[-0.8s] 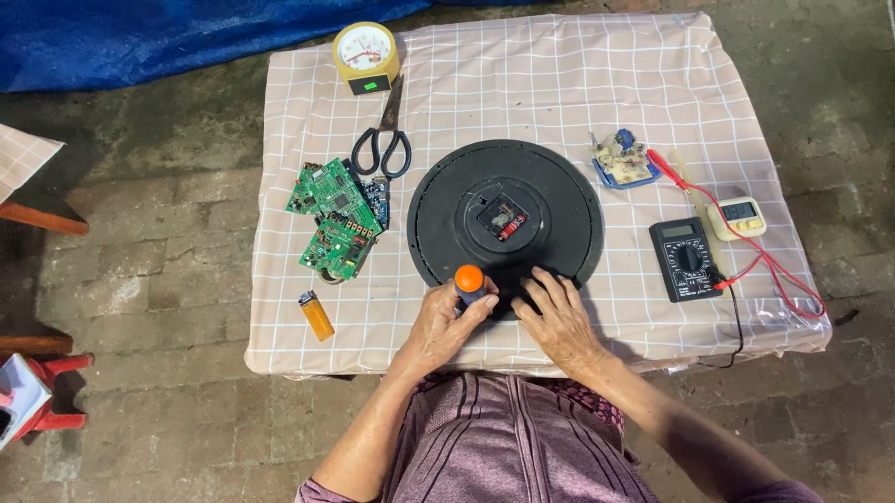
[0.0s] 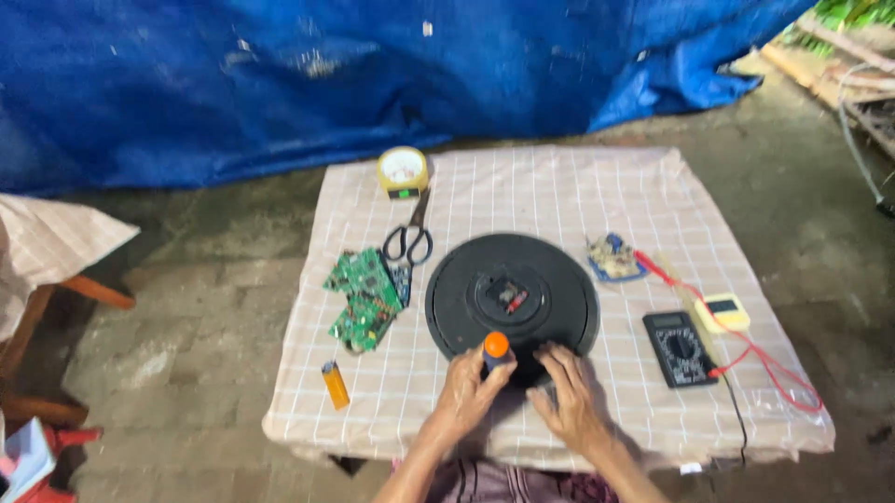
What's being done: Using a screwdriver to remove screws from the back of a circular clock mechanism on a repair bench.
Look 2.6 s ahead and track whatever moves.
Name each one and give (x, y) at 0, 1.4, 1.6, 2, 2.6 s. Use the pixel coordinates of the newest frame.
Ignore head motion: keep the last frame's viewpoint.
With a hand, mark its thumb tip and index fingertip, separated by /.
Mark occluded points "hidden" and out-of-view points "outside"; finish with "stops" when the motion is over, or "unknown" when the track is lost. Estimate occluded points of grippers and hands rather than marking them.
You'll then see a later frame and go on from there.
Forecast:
left hand: (511, 364)/(510, 365) (499, 361)/(495, 345) (503, 380)/(501, 390) (503, 376)/(498, 380) (500, 376)/(497, 382)
right hand: (532, 391)/(538, 355) (466, 328)/(457, 311) (468, 354)/(452, 353) (464, 353)/(449, 347) (462, 360)/(444, 347)

